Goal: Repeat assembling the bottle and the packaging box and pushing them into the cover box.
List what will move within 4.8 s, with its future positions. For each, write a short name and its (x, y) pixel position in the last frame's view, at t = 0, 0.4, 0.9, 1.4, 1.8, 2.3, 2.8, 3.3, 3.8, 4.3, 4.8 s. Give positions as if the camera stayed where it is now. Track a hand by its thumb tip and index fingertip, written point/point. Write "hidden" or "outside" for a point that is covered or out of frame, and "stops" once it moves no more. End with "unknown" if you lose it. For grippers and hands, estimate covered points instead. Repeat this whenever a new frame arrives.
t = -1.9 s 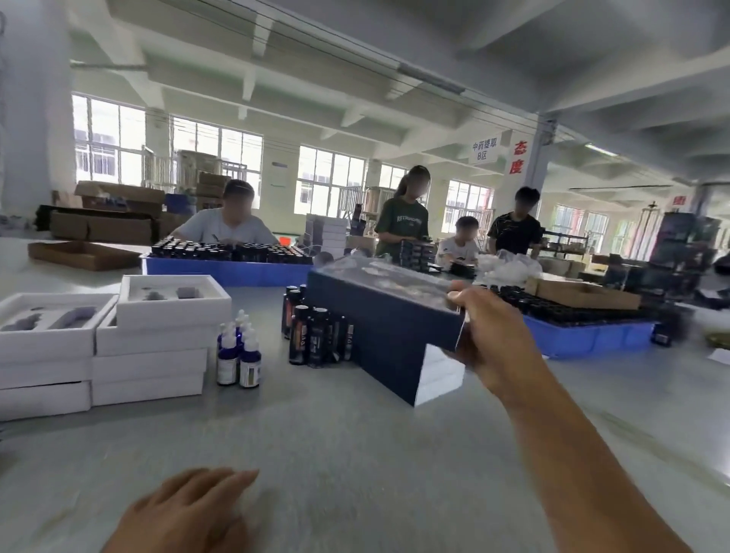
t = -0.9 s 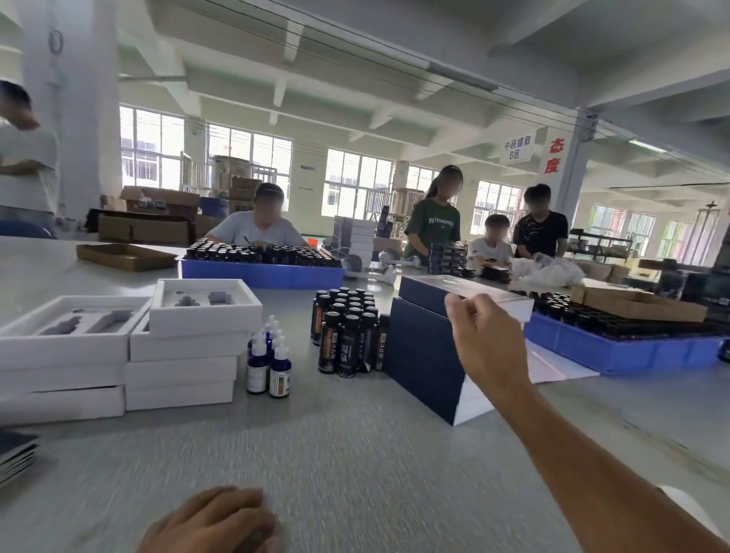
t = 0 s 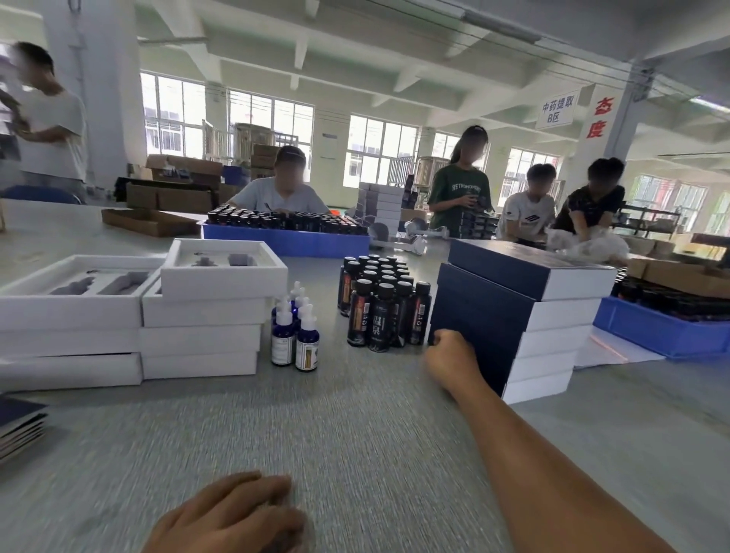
white foam tray: (225, 267) (225, 267) (225, 267) (225, 267) (225, 264) (249, 462) (243, 456) (241, 448) (216, 461) (200, 462) (252, 461)
blue dropper bottle: (307, 347) (307, 347) (307, 347) (307, 347) (307, 347) (307, 347) (306, 343) (315, 341) (204, 469) (225, 482) (245, 495)

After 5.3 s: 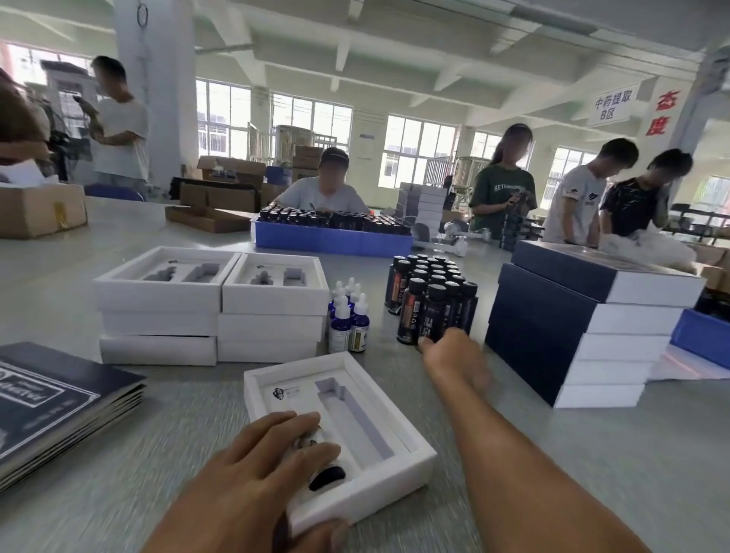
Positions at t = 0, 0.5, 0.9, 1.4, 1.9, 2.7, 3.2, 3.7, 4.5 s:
white foam tray: (339, 436) (333, 419) (321, 440) (298, 447) (304, 449) (262, 489) (278, 515) (287, 470) (393, 446)
blue dropper bottle: (322, 472) (322, 472) (322, 472) (322, 472) (322, 472) (328, 504) (322, 504) (314, 476) (416, 449)
tall black bottle: (432, 316) (432, 316) (390, 345) (342, 418) (340, 417) (299, 450) (331, 470) (301, 440) (398, 416)
navy printed cover sleeve: (51, 399) (51, 399) (51, 399) (51, 399) (51, 399) (51, 399) (51, 399) (40, 405) (268, 437)
left hand: (351, 526)/(341, 470) (344, 479)/(345, 461) (344, 530)/(341, 421) (345, 541)/(340, 432) (343, 533)/(336, 432) (320, 485)/(304, 463) (298, 480)/(301, 410) outside (198, 457)/(190, 399)
right hand: (424, 337)/(441, 346) (423, 339)/(435, 349) (394, 356)/(411, 358) (337, 430)/(347, 393) (341, 430)/(341, 394) (359, 423)/(372, 403) (354, 443)/(357, 424) (378, 415)/(370, 409) (452, 413)/(470, 457)

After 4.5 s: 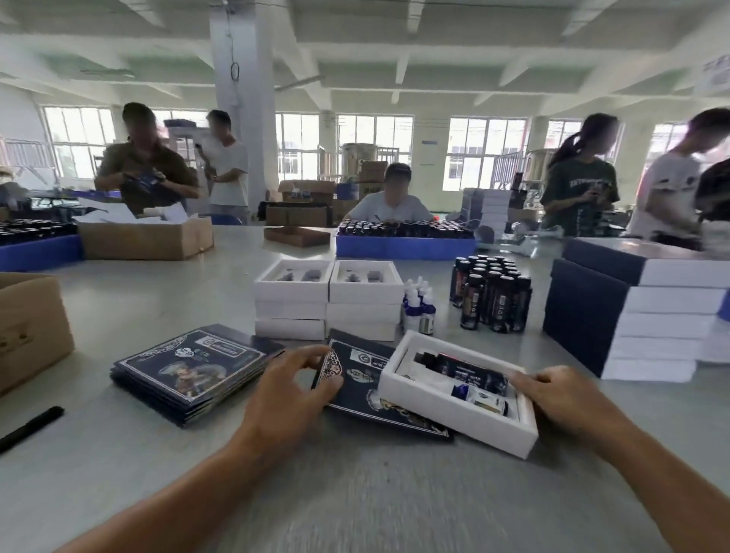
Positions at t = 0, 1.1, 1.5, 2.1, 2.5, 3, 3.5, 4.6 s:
white foam tray: (459, 390) (504, 384) (521, 383) (510, 397) (504, 409) (510, 410) (478, 407) hidden
blue dropper bottle: (477, 397) (524, 393) (542, 389) (524, 400) (514, 412) (520, 415) (468, 410) hidden
tall black bottle: (462, 372) (507, 366) (527, 368) (511, 378) (494, 388) (496, 389) (463, 386) hidden
navy printed cover sleeve: (371, 385) (381, 379) (372, 383) (368, 383) (366, 382) (370, 387) (374, 388) (397, 400)
left hand: (340, 377)/(331, 348) (344, 357)/(340, 349) (326, 356)/(329, 349) (317, 355)/(322, 346) (314, 354)/(319, 346) (316, 360)/(324, 354) (345, 367)/(333, 354) (387, 391)/(375, 373)
right hand: (504, 372)/(520, 405) (562, 371)/(567, 394) (582, 378)/(586, 395) (565, 377)/(572, 398) (548, 391)/(554, 406) (546, 385)/(553, 405) (506, 379)/(506, 408) (448, 397)/(455, 377)

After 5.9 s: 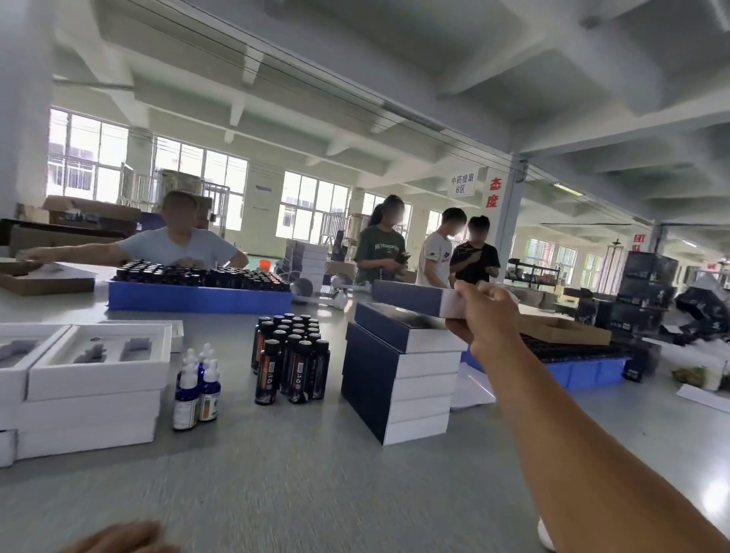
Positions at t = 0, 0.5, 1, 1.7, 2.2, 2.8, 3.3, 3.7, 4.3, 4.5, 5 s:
blue dropper bottle: (209, 397) (209, 397) (209, 397) (209, 397) (209, 397) (219, 401) (189, 457) (194, 449) (232, 434) (222, 403) (105, 551)
white foam tray: (23, 356) (23, 356) (23, 356) (23, 356) (23, 356) (23, 356) outside outside outside (107, 548) outside
right hand: (455, 282)/(469, 287) (434, 283)/(454, 290) (303, 442)/(312, 453) (233, 416)/(246, 404) (213, 422)/(234, 385) (207, 420)/(218, 418) (163, 488)/(183, 477) (169, 477)/(189, 471) (206, 462)/(212, 458) (205, 432)/(216, 442) outside/(105, 537)

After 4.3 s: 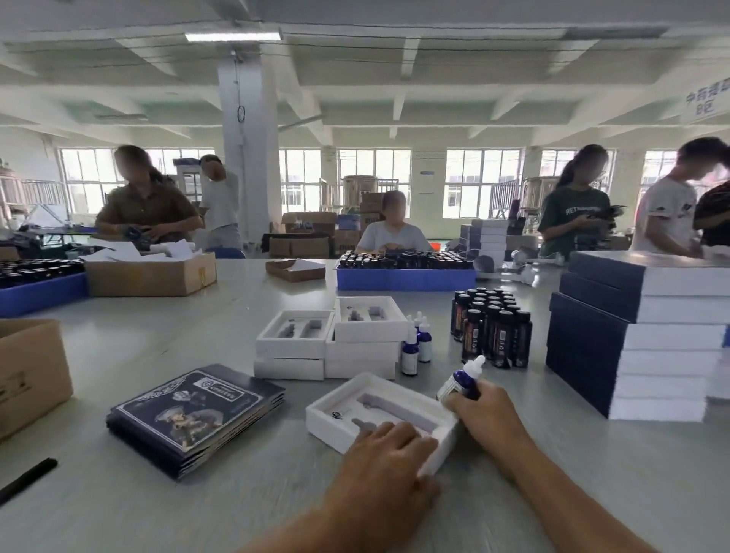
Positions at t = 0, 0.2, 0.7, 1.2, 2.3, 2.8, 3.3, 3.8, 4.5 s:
blue dropper bottle: (461, 382) (452, 356) (395, 439) (412, 456) (427, 449) (427, 449) (427, 449) (427, 449) (432, 445)
white foam tray: (382, 420) (408, 430) (400, 437) (387, 441) (413, 428) (414, 413) (411, 434) stops
tall black bottle: (472, 335) (472, 335) (472, 335) (472, 335) (472, 334) (472, 347) (427, 389) (416, 408) (416, 413)
left hand: (444, 472)/(439, 436) (381, 404)/(378, 390) (358, 407)/(361, 399) (402, 443)/(401, 420) (418, 415)/(421, 430) (398, 401)/(413, 434) (414, 426)/(418, 409) (413, 427)/(416, 413) (442, 439)/(422, 420)
right hand: (444, 399)/(448, 398) (443, 376)/(451, 385) (391, 440)/(394, 431) (397, 446)/(396, 445) (458, 351)/(475, 365) (466, 358)/(477, 358) (435, 393)/(437, 376) (426, 415)/(422, 401) (448, 407)/(466, 387)

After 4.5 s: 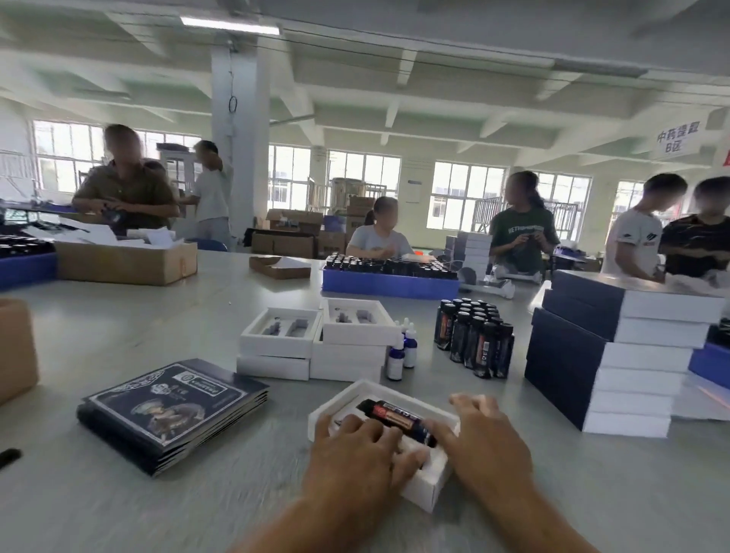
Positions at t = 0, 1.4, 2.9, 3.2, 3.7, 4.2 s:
blue dropper bottle: (411, 454) (417, 471) (461, 463) (461, 463) (485, 468) (486, 460)
white foam tray: (384, 439) (402, 467) (445, 454) (444, 451) (470, 456) (469, 450)
tall black bottle: (398, 421) (397, 442) (442, 431) (442, 428) (466, 434) (468, 428)
navy printed cover sleeve: (175, 401) (277, 422) (353, 448) (354, 453) (350, 456) (363, 439)
left hand: (425, 448)/(402, 428) (253, 432)/(225, 420) (341, 453)/(331, 412) (345, 467)/(341, 436) (308, 432)/(314, 408) (347, 405)/(336, 393)
right hand: (429, 416)/(446, 397) (444, 436)/(455, 463) (485, 437)/(503, 482) (486, 435)/(500, 477) (519, 440)/(535, 476) (518, 443)/(533, 474)

